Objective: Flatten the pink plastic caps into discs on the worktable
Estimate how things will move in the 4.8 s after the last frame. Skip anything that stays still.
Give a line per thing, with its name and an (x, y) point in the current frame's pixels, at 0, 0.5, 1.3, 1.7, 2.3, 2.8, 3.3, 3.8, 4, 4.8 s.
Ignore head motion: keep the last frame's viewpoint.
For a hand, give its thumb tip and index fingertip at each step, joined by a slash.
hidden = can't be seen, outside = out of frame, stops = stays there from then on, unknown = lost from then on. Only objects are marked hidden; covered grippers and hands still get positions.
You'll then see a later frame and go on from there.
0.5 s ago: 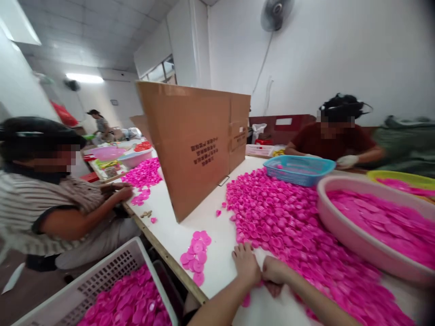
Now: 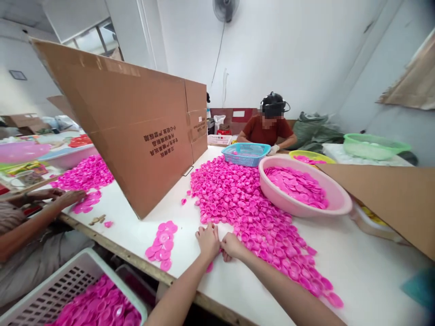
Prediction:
left hand: (216, 229)/(216, 229) (78, 306)/(67, 310) (174, 246)/(176, 242) (214, 244)/(214, 243) (215, 235)/(214, 238) (215, 239)/(214, 242) (215, 238)/(216, 240) (196, 241)/(196, 243) (118, 274)/(116, 280) (170, 242)/(172, 239)
right hand: (220, 245)/(223, 255) (225, 220)/(227, 210) (218, 255)/(216, 243) (222, 249)/(219, 245) (220, 254)/(219, 252) (219, 256)/(218, 253) unknown

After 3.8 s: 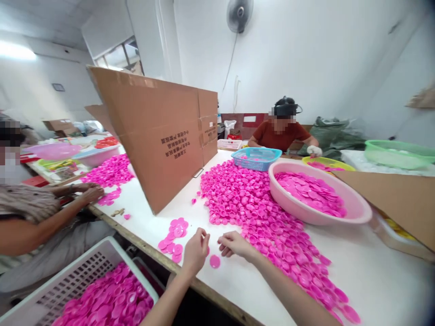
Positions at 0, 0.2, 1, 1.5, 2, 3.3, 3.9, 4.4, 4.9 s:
pink plastic disc: hidden hidden (186, 233) (217, 244) (220, 243) hidden hidden hidden hidden
pink plastic disc: hidden hidden hidden hidden hidden hidden hidden (202, 236) (219, 240)
left hand: (205, 234)/(205, 237) (138, 256)/(136, 261) (182, 235)/(183, 233) (212, 237)/(214, 240) (217, 232)/(215, 229) (144, 243)/(142, 242) (196, 237)/(196, 232) (200, 235)/(203, 235) (216, 236)/(217, 239)
right hand: (223, 239)/(221, 244) (242, 230)/(235, 227) (228, 242)/(223, 238) (227, 239)/(224, 239) (221, 247)/(225, 246) (240, 230)/(236, 229) (248, 228)/(239, 223) (224, 248)/(214, 238) (221, 238)/(218, 241)

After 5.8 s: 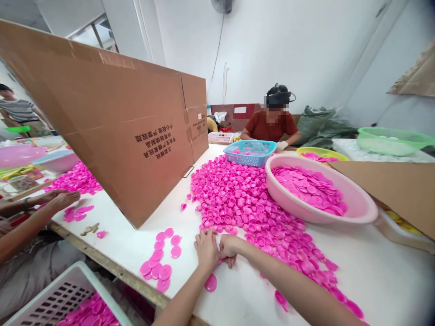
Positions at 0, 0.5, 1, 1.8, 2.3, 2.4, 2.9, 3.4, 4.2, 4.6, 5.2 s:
pink plastic disc: hidden hidden hidden (194, 258) (222, 256) (223, 255) (219, 262) (219, 263) (218, 265) (213, 288) outside
left hand: (213, 235)/(215, 234) (210, 244)/(209, 251) (144, 278)/(143, 269) (195, 255)/(196, 248) (219, 248)/(221, 247) (220, 249)/(220, 248) (218, 251)/(217, 254) (220, 242)/(219, 246) (212, 239)/(217, 251) (192, 280)/(209, 284) (160, 314)/(170, 323)
right hand: (222, 260)/(223, 261) (214, 266)/(217, 273) (238, 240)/(236, 241) (217, 251)/(215, 249) (222, 247)/(223, 248) (222, 248)/(224, 249) (220, 258)/(223, 258) (220, 261)/(224, 256) (217, 259)/(221, 261) (217, 301)/(211, 285) outside

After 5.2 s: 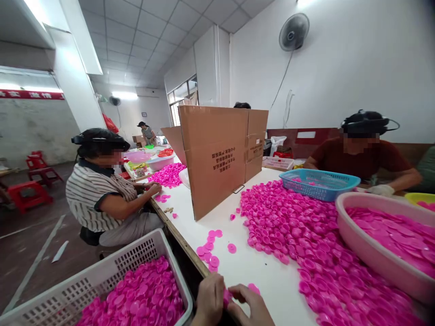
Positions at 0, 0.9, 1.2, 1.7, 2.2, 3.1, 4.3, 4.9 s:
pink plastic disc: (254, 290) (278, 290) (287, 285) (284, 288) (273, 288) (270, 295) (267, 289) (213, 294)
pink plastic cap: hidden (258, 255) (258, 258) (270, 279) (272, 287) (270, 295) (268, 289) (213, 293)
left hand: (219, 276)/(223, 291) (256, 259)/(258, 250) (264, 264)/(260, 255) (274, 282)/(269, 275) (269, 269)/(270, 276) (270, 267)/(267, 266) (264, 263)/(266, 283) (209, 269)/(212, 287)
right hand: (233, 303)/(228, 295) (279, 294)/(275, 284) (289, 288)/(284, 278) (286, 290)/(281, 284) (281, 277)/(276, 273) (271, 288)/(274, 292) (269, 286)/(268, 283) (210, 291)/(210, 288)

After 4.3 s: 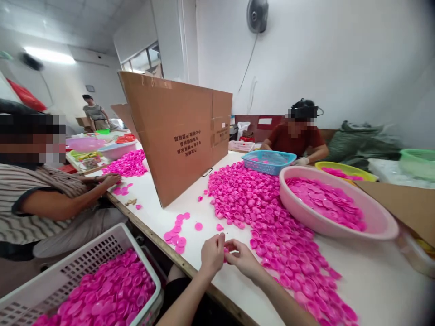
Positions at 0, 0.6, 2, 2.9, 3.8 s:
pink plastic disc: (225, 254) (177, 271) hidden hidden hidden
pink plastic cap: (225, 254) (177, 271) hidden hidden hidden
pink plastic cap: (220, 227) (220, 227) (225, 238) hidden hidden
left hand: (223, 233)/(225, 248) (173, 251)/(177, 265) (225, 245)/(227, 234) (232, 231)/(230, 228) (234, 234)/(235, 242)
right hand: (225, 251)/(225, 249) (174, 270)/(174, 267) (247, 252)/(245, 247) (232, 248)/(232, 247) (235, 250)/(232, 249)

